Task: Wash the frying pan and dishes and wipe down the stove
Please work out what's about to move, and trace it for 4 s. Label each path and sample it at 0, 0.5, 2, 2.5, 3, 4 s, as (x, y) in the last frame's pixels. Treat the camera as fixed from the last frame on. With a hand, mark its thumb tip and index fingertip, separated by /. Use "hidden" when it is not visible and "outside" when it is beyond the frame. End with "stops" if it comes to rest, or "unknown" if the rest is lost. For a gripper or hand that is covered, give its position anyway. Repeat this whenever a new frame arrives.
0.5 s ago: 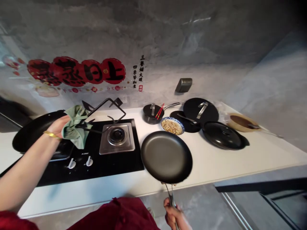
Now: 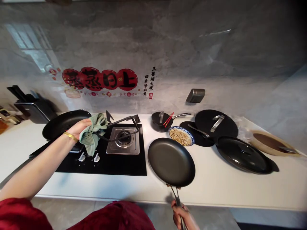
light green cloth: (93, 133) (98, 137) (130, 150) (105, 135) (129, 140) (100, 124)
black square burner grate: (120, 128) (126, 136) (132, 130) (128, 136) (144, 135) (115, 137)
left hand: (97, 123)/(100, 120) (106, 127)/(105, 127) (131, 162)/(135, 165) (97, 124)/(104, 124) (120, 134)/(124, 133) (89, 109)/(93, 106)
right hand: (172, 204)/(171, 206) (178, 165)/(177, 166) (145, 107)/(147, 114) (142, 112)/(147, 117) (150, 110)/(154, 119) unknown

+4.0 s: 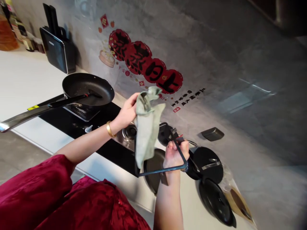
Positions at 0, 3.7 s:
light green cloth: (147, 125) (139, 140)
black square burner grate: (161, 150) (189, 178)
left hand: (145, 103)/(148, 100) (144, 136)/(144, 134)

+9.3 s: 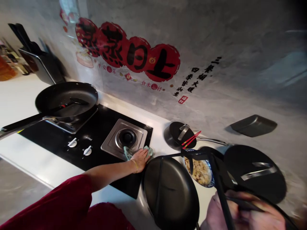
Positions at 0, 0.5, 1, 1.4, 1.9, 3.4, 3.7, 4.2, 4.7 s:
light green cloth: (139, 154) (105, 145) (138, 118) (152, 143) (119, 165) (93, 165) (103, 169) (72, 157) (45, 124)
black square burner grate: hidden hidden (178, 168) (181, 170) hidden (124, 138) (125, 135) stops
left hand: (146, 164)/(150, 156) (111, 141)/(110, 133) (139, 121)/(138, 115) (155, 148)/(156, 140) (123, 172)/(125, 161) (96, 169)/(100, 159) (106, 177)/(111, 165) (68, 162)/(74, 154) (36, 127)/(42, 123)

